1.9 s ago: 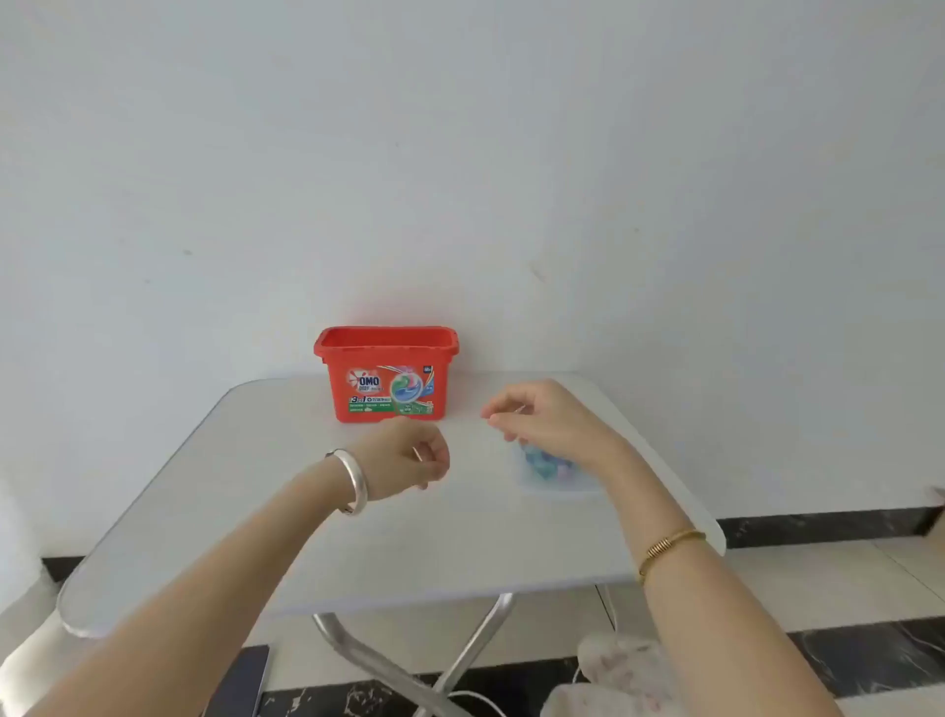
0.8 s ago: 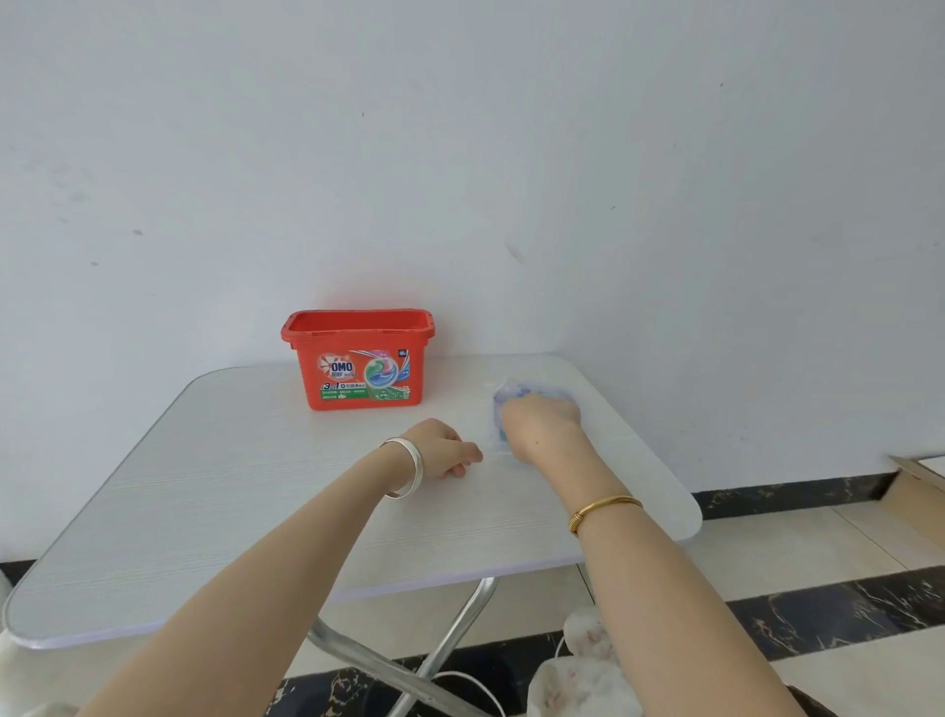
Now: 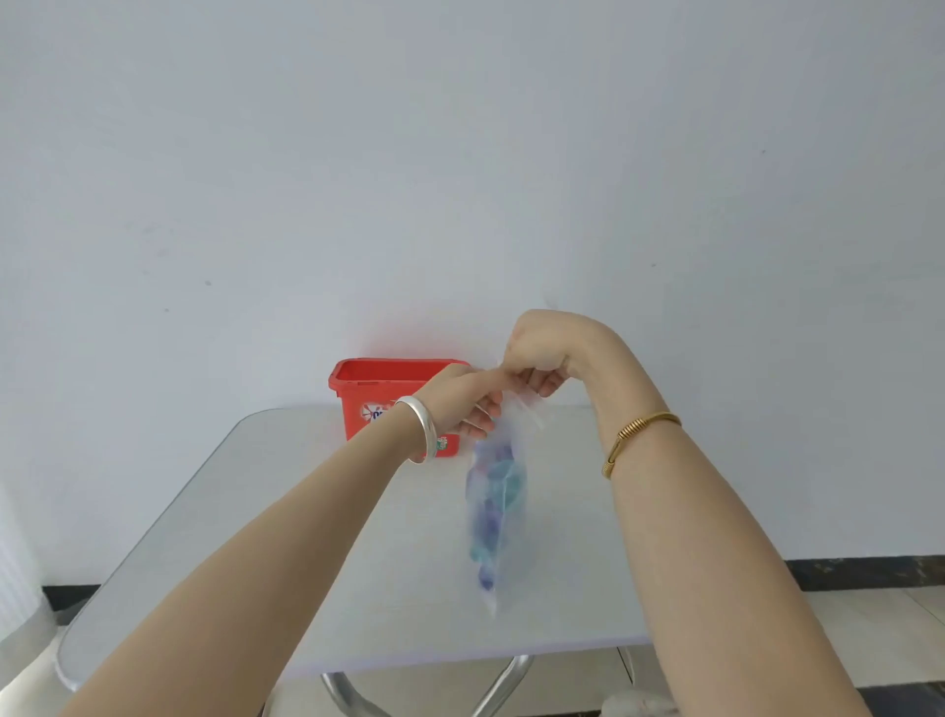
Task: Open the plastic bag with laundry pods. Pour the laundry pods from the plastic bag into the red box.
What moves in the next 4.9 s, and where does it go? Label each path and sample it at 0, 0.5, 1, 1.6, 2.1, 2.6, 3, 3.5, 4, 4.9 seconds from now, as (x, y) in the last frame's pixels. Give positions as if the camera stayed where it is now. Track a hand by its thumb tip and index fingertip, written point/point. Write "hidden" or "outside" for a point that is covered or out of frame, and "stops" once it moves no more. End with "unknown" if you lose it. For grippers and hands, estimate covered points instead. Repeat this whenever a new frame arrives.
clear plastic zip bag: (496, 495) (425, 465) (428, 471) (442, 474) (441, 479) (447, 468) (451, 467) (518, 450) (501, 449) (520, 524)
red OMO box with hinged lid: (391, 402) (391, 402) (391, 402) (391, 402) (391, 402) (391, 402) (391, 402) (391, 402) (401, 417) (392, 485)
blue and purple laundry pods: (495, 510) (414, 482) (421, 489) (438, 496) (437, 502) (441, 497) (448, 490) (531, 471) (506, 476) (530, 571)
left hand: (529, 392)/(506, 407) (473, 390)/(474, 403) (449, 386)/(454, 398) (444, 387)/(431, 399) (407, 395)/(421, 389) (395, 384)/(402, 395) (416, 355)/(415, 382) (351, 373)/(341, 376) (351, 372)/(352, 384) (328, 443)/(325, 447)
right hand: (510, 374)/(511, 385) (465, 394)/(459, 393) (447, 385)/(453, 391) (471, 374)/(476, 383) (494, 377)/(499, 382) (525, 388)/(513, 391) (518, 391)/(512, 398) (574, 380)/(569, 377) (580, 365)/(576, 361) (602, 382)/(604, 375)

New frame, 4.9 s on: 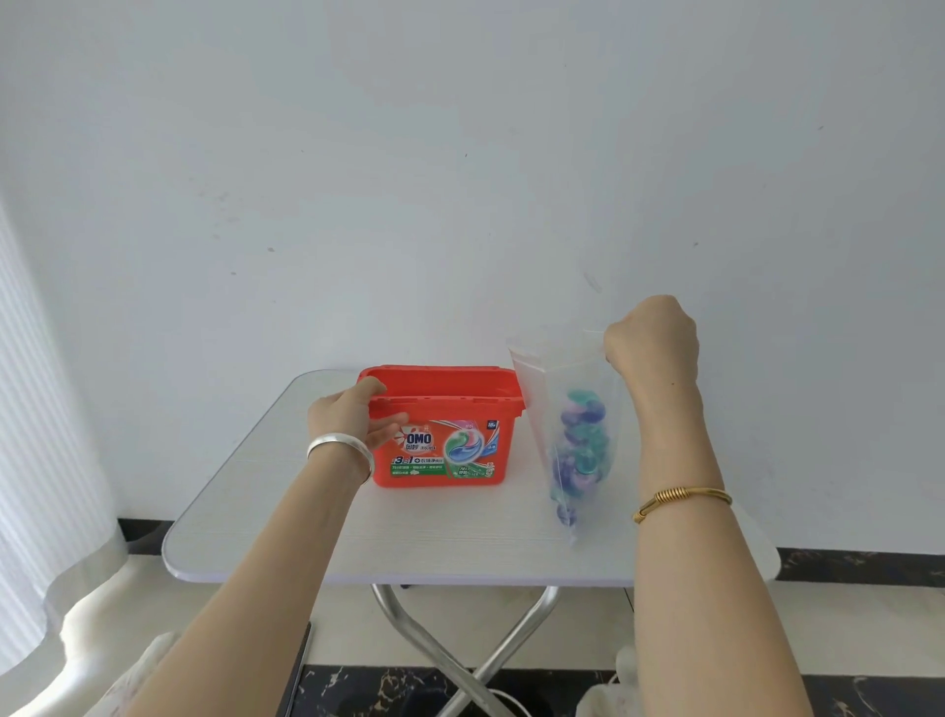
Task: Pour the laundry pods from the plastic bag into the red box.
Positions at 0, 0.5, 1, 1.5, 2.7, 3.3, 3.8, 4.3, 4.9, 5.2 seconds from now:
clear plastic zip bag: (570, 426) (589, 435) (595, 444) (614, 455) (625, 329) (591, 315) (544, 329) (528, 330) (520, 328) (510, 336)
blue and purple laundry pods: (580, 451) (599, 458) (603, 475) (613, 478) (626, 367) (620, 350) (571, 353) (559, 347) (556, 337) (543, 341)
left hand: (383, 391)/(381, 393) (377, 379)/(380, 385) (578, 298)/(574, 304) (613, 380)/(601, 404) (586, 244)/(590, 269) (344, 376)/(339, 321) (429, 439)/(422, 411) (432, 431)/(421, 406) (432, 437)/(422, 415) (430, 436)/(420, 415)
right hand: (638, 346)/(641, 336) (653, 352)/(654, 344) (656, 356)/(655, 352) (643, 337)/(641, 363) (662, 382)/(618, 341) (623, 368)/(617, 327) (580, 369)/(570, 333) (573, 364)/(566, 340) (568, 353)/(576, 338) (565, 353)/(579, 338)

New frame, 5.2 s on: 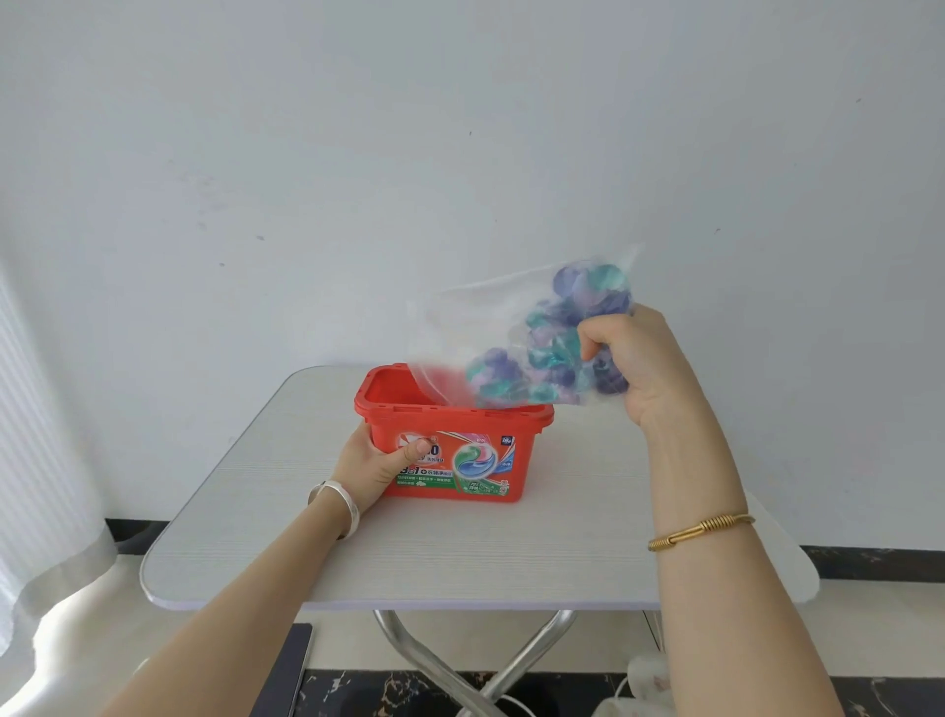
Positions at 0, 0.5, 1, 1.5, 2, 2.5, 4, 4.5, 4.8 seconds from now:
clear plastic zip bag: (524, 334) (527, 335) (512, 319) (511, 326) (501, 333) (504, 324) (516, 321) (523, 318) (513, 321)
blue and purple laundry pods: (561, 340) (569, 338) (548, 320) (545, 325) (536, 331) (544, 312) (561, 316) stops
right hand: (585, 353)/(603, 336) (588, 359)/(609, 344) (574, 341)/(596, 319) (580, 344)/(588, 323) (574, 349)/(584, 318) (578, 332)/(577, 306) (584, 334)/(572, 316) stops

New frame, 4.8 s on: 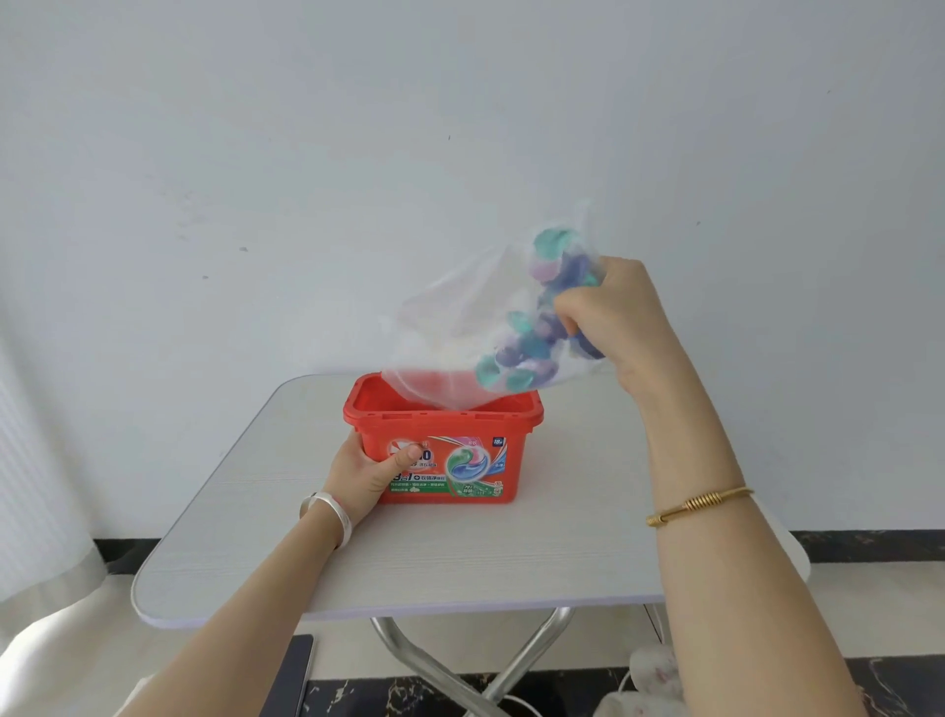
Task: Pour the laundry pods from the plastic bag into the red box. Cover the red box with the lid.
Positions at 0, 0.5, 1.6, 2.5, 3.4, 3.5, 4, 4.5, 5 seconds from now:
clear plastic zip bag: (496, 322) (489, 324) (489, 317) (519, 299) (607, 397) (609, 414) (616, 428) stops
blue and purple laundry pods: (543, 316) (518, 337) (547, 350) (464, 408) (464, 408) (464, 408) (464, 408) (464, 408) hidden
right hand: (565, 329)/(552, 315) (558, 315)/(526, 305) (528, 307)/(527, 306) (562, 254)/(579, 280) (598, 395)/(600, 402) (590, 405)/(594, 415) (571, 369)/(563, 377) (519, 324)/(508, 336) (531, 360)/(521, 353)

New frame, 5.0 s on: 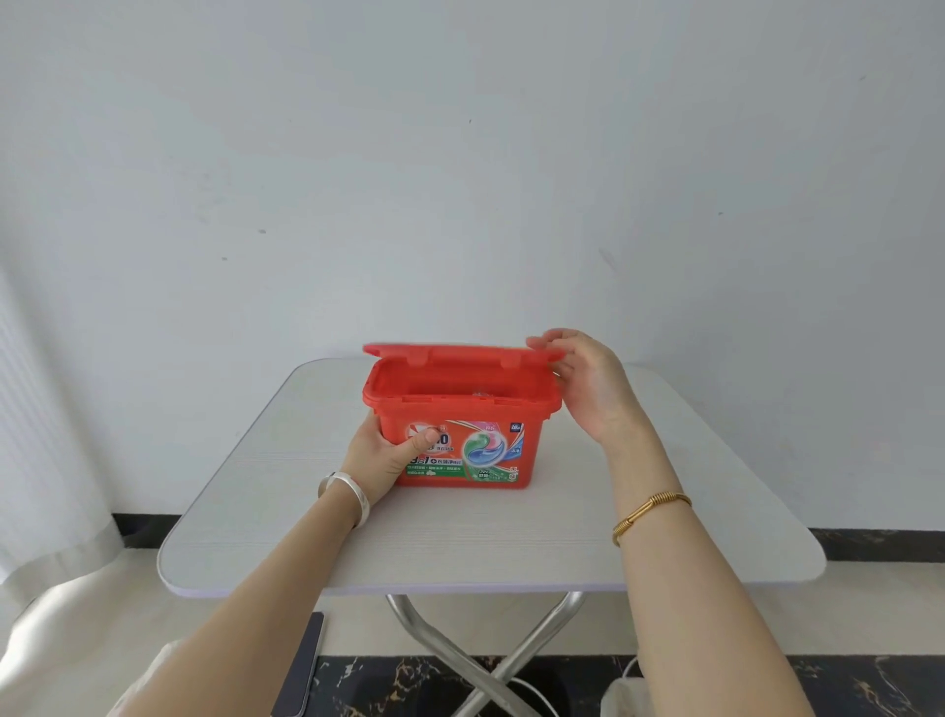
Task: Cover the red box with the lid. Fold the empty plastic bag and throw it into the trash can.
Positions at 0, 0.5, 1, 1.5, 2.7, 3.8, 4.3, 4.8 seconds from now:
clear plastic zip bag: (631, 417) (631, 417) (631, 417) (631, 417) (631, 417) (631, 417) (596, 406) (570, 372)
red OMO box with hinged lid: (462, 421) (460, 422) (462, 420) (462, 422) (455, 327) stops
left hand: (443, 432)/(423, 409) (451, 430)/(424, 407) (415, 398)/(422, 390) (402, 383)/(409, 381) (398, 270)/(407, 293) (458, 366)/(425, 352) (573, 401)/(572, 434) (541, 388)/(539, 392)
right hand: (549, 347)/(540, 340) (504, 372)/(508, 358) (502, 381)/(512, 350) (501, 386)/(517, 342) (505, 300)/(499, 321) (592, 357)/(589, 348) (624, 419)/(632, 423) (624, 392)/(630, 409)

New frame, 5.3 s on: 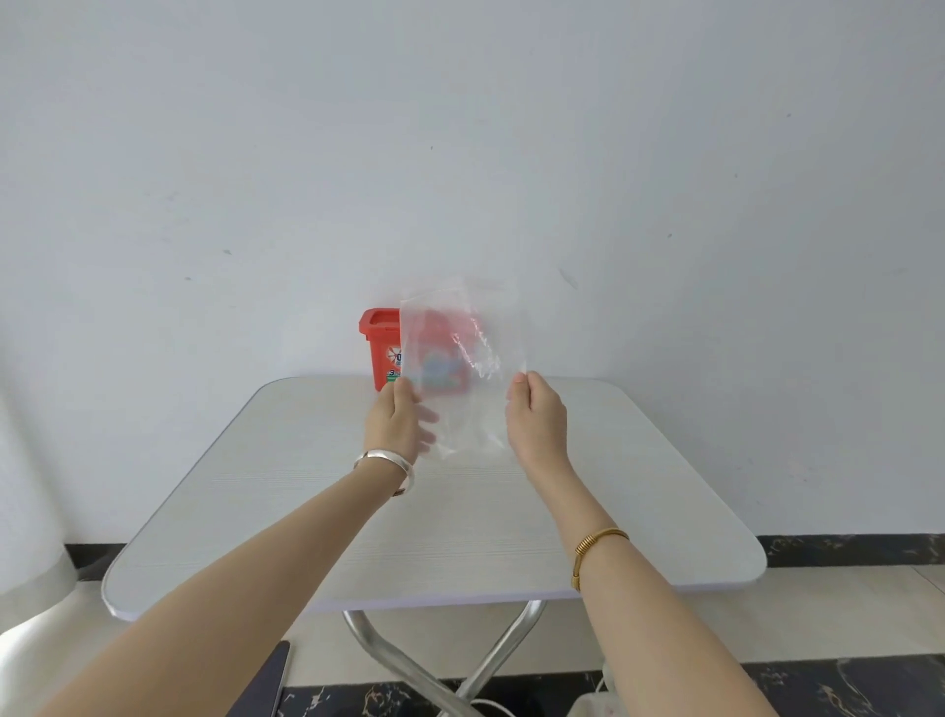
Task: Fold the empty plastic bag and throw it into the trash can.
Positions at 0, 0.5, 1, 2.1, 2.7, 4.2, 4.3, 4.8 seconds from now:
clear plastic zip bag: (462, 370) (451, 373) (442, 393) (423, 371) (442, 406) (451, 372) (445, 365) (442, 364)
left hand: (400, 380)/(422, 400) (383, 375)/(392, 404) (385, 394)/(393, 402) (382, 405)/(402, 390) (369, 400)/(383, 402) (400, 386)/(405, 382) (390, 378)/(393, 373) (371, 345)/(387, 360)
right hand: (521, 374)/(512, 407) (515, 374)/(512, 404) (473, 375)/(465, 380) (488, 404)/(469, 390) (518, 351)/(468, 385) (517, 396)/(486, 371) (506, 388)/(477, 363) (518, 348)/(484, 354)

